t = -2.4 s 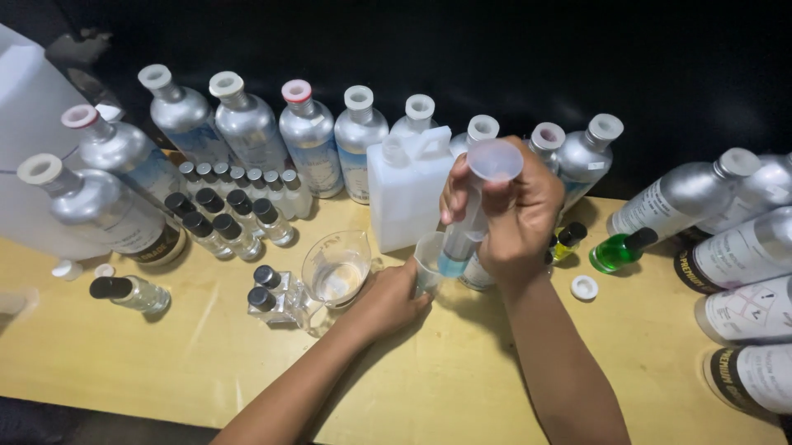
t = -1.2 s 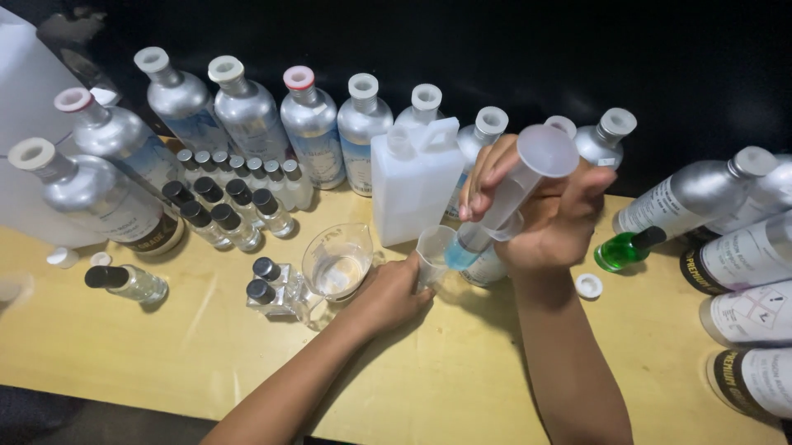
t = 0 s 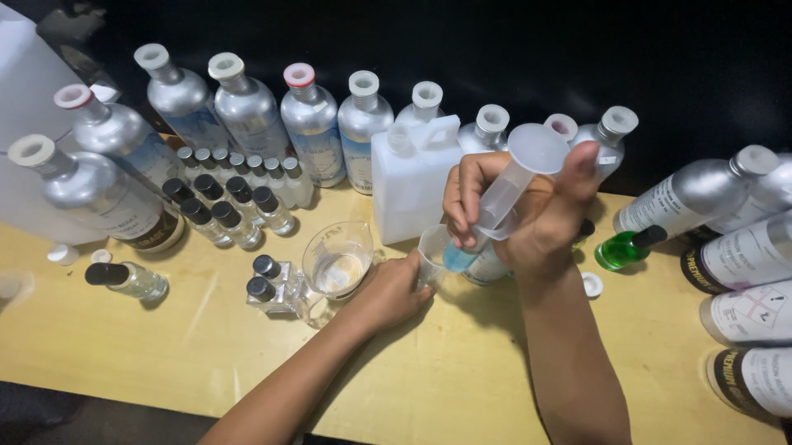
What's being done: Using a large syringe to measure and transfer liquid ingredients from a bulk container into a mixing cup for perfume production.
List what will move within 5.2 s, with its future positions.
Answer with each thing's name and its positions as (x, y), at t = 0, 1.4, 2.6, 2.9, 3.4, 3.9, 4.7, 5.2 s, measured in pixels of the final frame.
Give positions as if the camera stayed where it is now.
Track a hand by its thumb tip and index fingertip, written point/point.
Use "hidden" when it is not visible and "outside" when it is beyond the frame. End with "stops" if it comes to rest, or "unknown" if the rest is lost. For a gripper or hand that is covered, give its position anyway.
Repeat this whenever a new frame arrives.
large clear plastic syringe: (493, 213) (482, 221) (445, 225) (433, 220) (450, 207) (449, 203) stops
right hand: (595, 151)/(472, 222) (510, 172)/(486, 154) (447, 182)/(428, 174) (430, 177)/(404, 191) (471, 162)/(440, 168) (470, 164)/(440, 161) (473, 158)/(417, 161) (471, 160)/(418, 158)

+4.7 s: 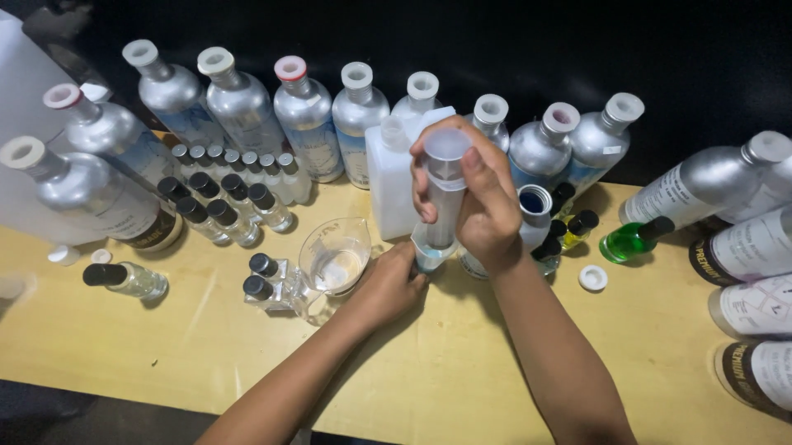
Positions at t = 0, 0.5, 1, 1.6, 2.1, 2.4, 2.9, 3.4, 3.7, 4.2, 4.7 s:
large clear plastic syringe: (443, 199) (442, 196) (446, 194) (453, 193) (454, 191) (457, 190) (461, 189) (464, 190) (465, 189) (467, 189) (457, 193)
right hand: (468, 152)/(410, 155) (466, 154)/(412, 152) (467, 151)/(415, 163) (479, 144)/(416, 143) (482, 145)/(417, 156) (487, 142)/(422, 156) (493, 143)/(424, 161) (500, 146)/(428, 167) (509, 146)/(431, 168) (514, 151)/(432, 175) (496, 151)/(421, 175)

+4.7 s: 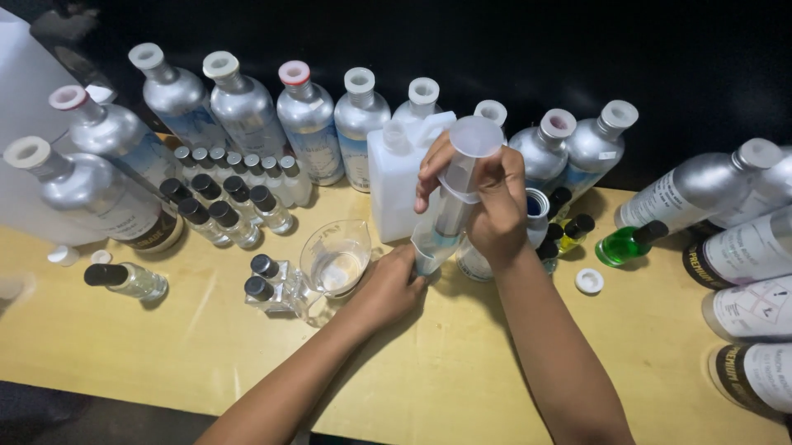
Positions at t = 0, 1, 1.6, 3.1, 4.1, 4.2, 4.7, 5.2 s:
large clear plastic syringe: (458, 195) (446, 195) (447, 196) (451, 189) (453, 188) (452, 188) (442, 197) (455, 191)
right hand: (496, 154)/(423, 177) (456, 172)/(413, 148) (459, 173)/(415, 166) (462, 158)/(426, 128) (462, 158)/(426, 115) (460, 158)/(420, 129) (449, 166)/(422, 118) (466, 157)/(452, 107)

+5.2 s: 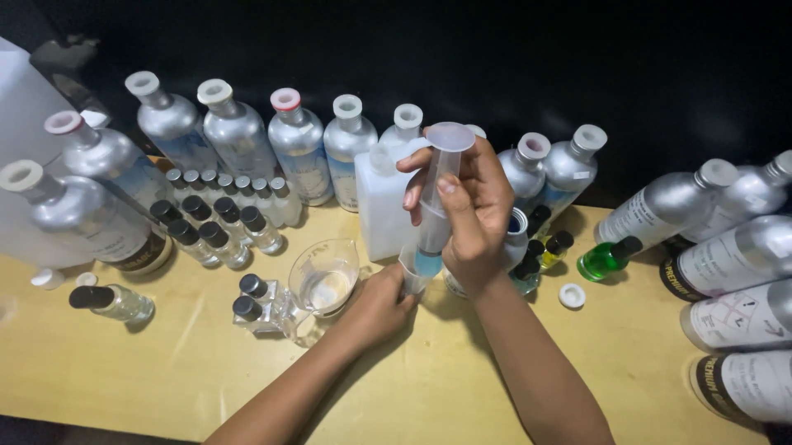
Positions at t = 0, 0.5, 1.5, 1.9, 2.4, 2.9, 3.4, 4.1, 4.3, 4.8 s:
large clear plastic syringe: (436, 210) (434, 214) (436, 206) (434, 210) (441, 210) (453, 217) (446, 220) (434, 216) (438, 217) (445, 221)
left hand: (417, 294)/(416, 281) (419, 294)/(415, 282) (414, 294)/(414, 279) (416, 293)/(413, 280) (417, 297)/(412, 286) (416, 293)/(414, 284) (415, 295)/(409, 287) (410, 296)/(405, 294) stops
right hand: (444, 178)/(430, 133) (439, 185)/(419, 144) (442, 167)/(430, 127) (440, 173)/(428, 132) (454, 173)/(440, 144) (505, 174)/(472, 155) (480, 170)/(446, 169) (446, 183)/(429, 159) (457, 185)/(437, 160) (470, 186)/(446, 164)

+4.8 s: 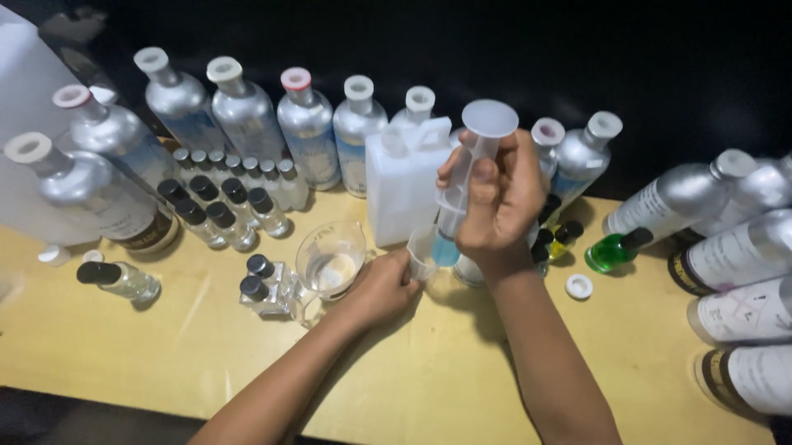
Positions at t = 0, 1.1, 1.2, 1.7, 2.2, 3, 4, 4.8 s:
large clear plastic syringe: (459, 199) (460, 194) (461, 188) (451, 187) (455, 193) (456, 189) (468, 190) (486, 206)
left hand: (418, 280)/(409, 281) (419, 280)/(413, 279) (418, 276)/(413, 274) (417, 280)/(414, 275) (418, 281)/(415, 273) (422, 283)/(415, 275) (419, 284)/(414, 271) (419, 281)/(421, 263)
right hand: (488, 162)/(461, 142) (481, 164)/(480, 114) (482, 158)/(478, 110) (457, 167)/(453, 119) (481, 163)/(468, 126) (463, 168)/(446, 150) (441, 169)/(512, 93) (461, 189)/(546, 135)

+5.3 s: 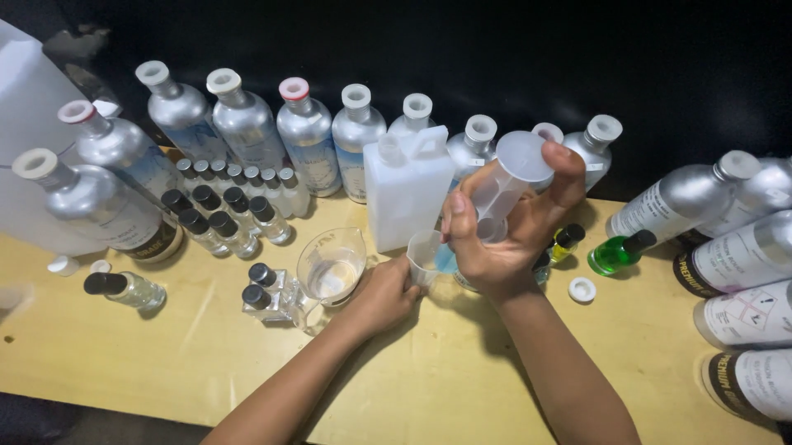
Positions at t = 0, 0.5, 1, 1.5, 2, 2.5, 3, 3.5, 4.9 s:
large clear plastic syringe: (483, 218) (472, 215) (472, 213) (474, 218) (471, 216) (467, 220) (466, 219) (461, 221) (451, 223)
right hand: (455, 194)/(536, 161) (442, 190)/(510, 149) (496, 208)/(523, 157) (521, 195)/(537, 165) (505, 177)/(506, 165) (504, 210)/(498, 186) (498, 215)/(494, 187) (485, 216)/(474, 186) (471, 219)/(453, 195)

